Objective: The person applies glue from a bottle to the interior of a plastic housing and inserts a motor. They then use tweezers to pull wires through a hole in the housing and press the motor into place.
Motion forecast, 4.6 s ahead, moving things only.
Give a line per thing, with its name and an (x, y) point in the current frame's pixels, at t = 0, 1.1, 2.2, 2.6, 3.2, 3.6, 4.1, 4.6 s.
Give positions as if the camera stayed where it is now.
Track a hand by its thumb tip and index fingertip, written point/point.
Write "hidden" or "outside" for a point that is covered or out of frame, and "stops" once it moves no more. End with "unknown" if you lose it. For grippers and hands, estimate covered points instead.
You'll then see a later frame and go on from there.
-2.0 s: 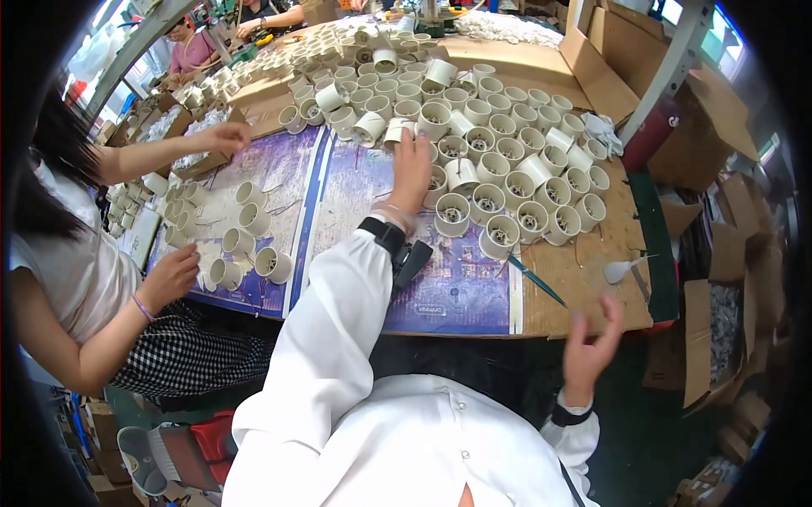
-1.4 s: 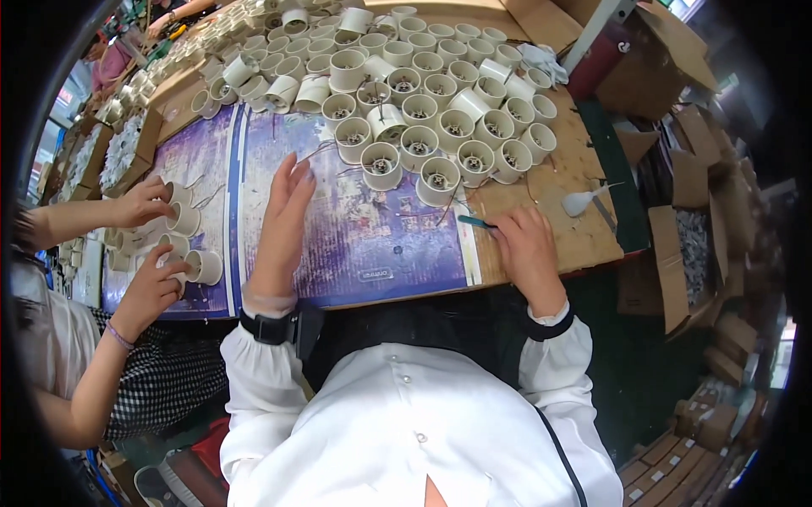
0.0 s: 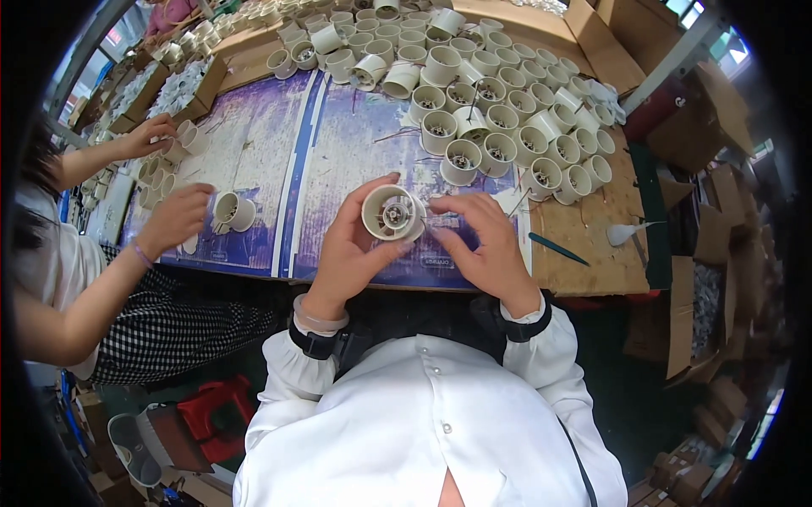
cream plastic housing with motor and wires: (392, 213) (388, 200) (391, 213) (409, 216) (417, 214) (393, 219) (383, 214) (379, 216)
left hand: (406, 236)/(391, 181) (360, 197)/(386, 181) (383, 223)/(388, 189) (386, 219)/(405, 195) (401, 233)/(398, 188) (381, 227)/(395, 195) (366, 209)/(385, 189) (404, 234)/(390, 193)
right hand: (448, 230)/(447, 198) (419, 198)/(416, 186) (426, 217)/(424, 213) (433, 236)/(429, 228) (432, 225)/(433, 224) (425, 229)/(426, 223) (431, 239)/(427, 229) (432, 260)/(428, 258)

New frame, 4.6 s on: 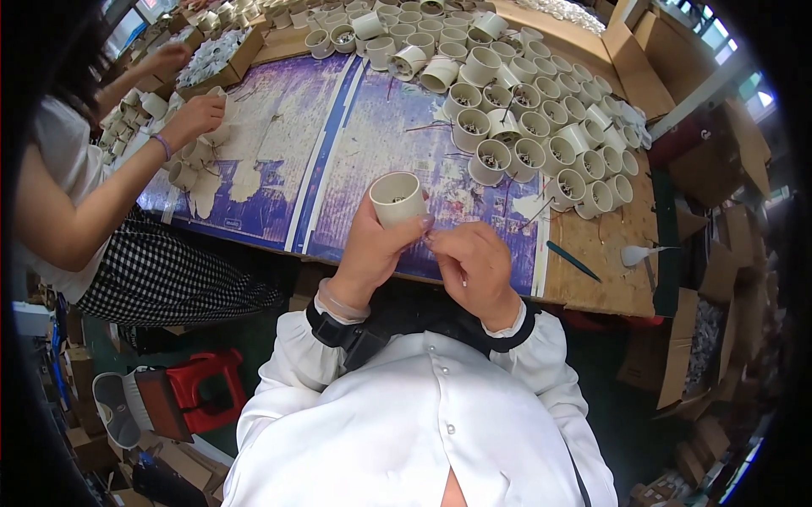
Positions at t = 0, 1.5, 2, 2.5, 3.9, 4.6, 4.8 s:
cream plastic housing with motor and wires: (398, 202) (376, 210) (395, 216) (397, 228) hidden (401, 229) (399, 231)
dark teal tweezers: (574, 261) (523, 227) (499, 230) (473, 228) (463, 215) (461, 220) (472, 221)
left hand: (419, 217)/(411, 179) (402, 225)/(370, 179) (422, 234)/(395, 185) (420, 244)/(397, 196) unknown
right hand: (443, 247)/(438, 241) (508, 237)/(509, 231) (464, 236)/(485, 219) (442, 238)/(452, 223) (435, 228)/(441, 213) (436, 233)/(444, 220) (442, 234)/(449, 221)

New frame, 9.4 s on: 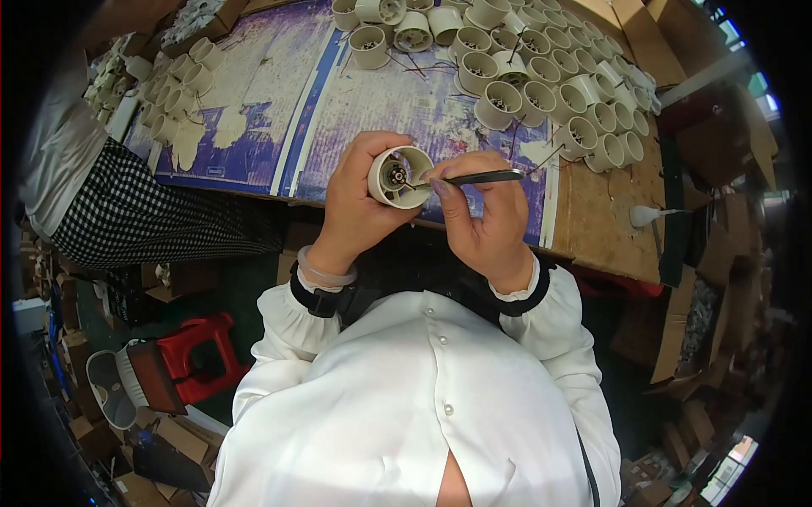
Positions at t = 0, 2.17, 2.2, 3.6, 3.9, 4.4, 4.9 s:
cream plastic housing with motor and wires: (499, 105) (479, 152) (479, 157) (442, 143) (444, 143) (438, 138) (425, 149)
dark teal tweezers: (472, 179) (524, 152) (527, 155) (498, 139) (514, 143) (522, 153) (502, 171)
right hand: (441, 180)/(449, 175) (509, 162)/(511, 148) (510, 171)/(510, 155) (472, 143)/(474, 137) (477, 147)/(479, 141) (479, 156)/(479, 156) (467, 172)/(469, 172)

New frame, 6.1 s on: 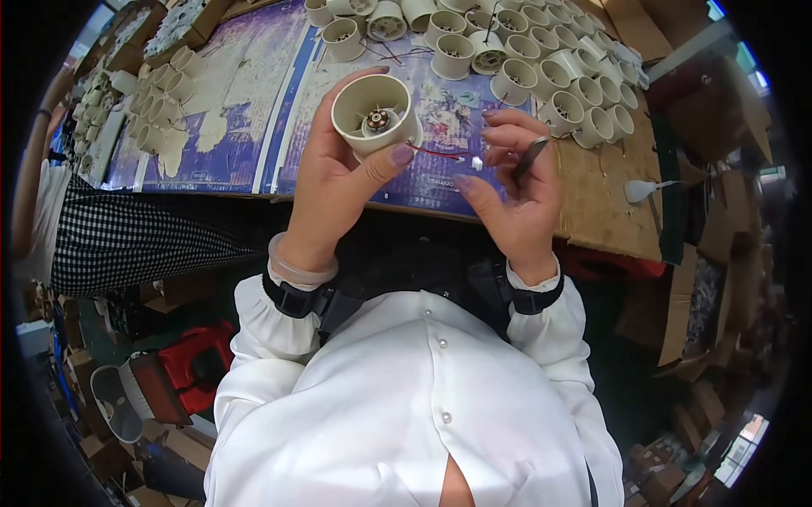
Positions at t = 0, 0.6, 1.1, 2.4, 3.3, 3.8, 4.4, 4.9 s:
cream plastic housing with motor and wires: (377, 118) (383, 137) (375, 137) (398, 170) (427, 183) stops
dark teal tweezers: (527, 161) (473, 168) (464, 188) (525, 186) (498, 179) (497, 180) (493, 181) (501, 190)
left hand: (408, 152)/(374, 78) (422, 185)/(380, 90) (398, 159)/(372, 106) (423, 190)/(400, 134) (441, 204)/(428, 153) stops
right hand: (464, 172)/(486, 143) (437, 163)/(444, 157) (437, 174)/(442, 170) (516, 183)/(502, 166) (472, 181)/(478, 175) (462, 183)/(469, 177) stops

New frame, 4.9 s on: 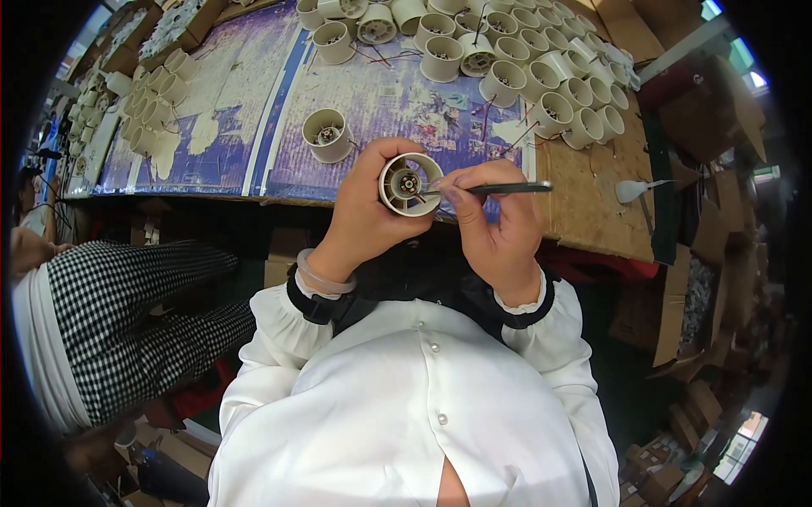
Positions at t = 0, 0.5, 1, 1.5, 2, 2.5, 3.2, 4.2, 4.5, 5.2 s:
dark teal tweezers: (490, 189) (488, 196) (487, 185) (480, 181) (478, 185) (483, 186) (483, 163) (485, 173) (482, 180) hidden
right hand: (452, 184)/(463, 177) (442, 194)/(457, 188) (451, 185)/(461, 177) (437, 185)/(446, 179) (442, 186)/(451, 178) (439, 190)/(452, 182) (447, 176)/(459, 161) (452, 175)/(461, 165) (443, 183)/(453, 171) unknown

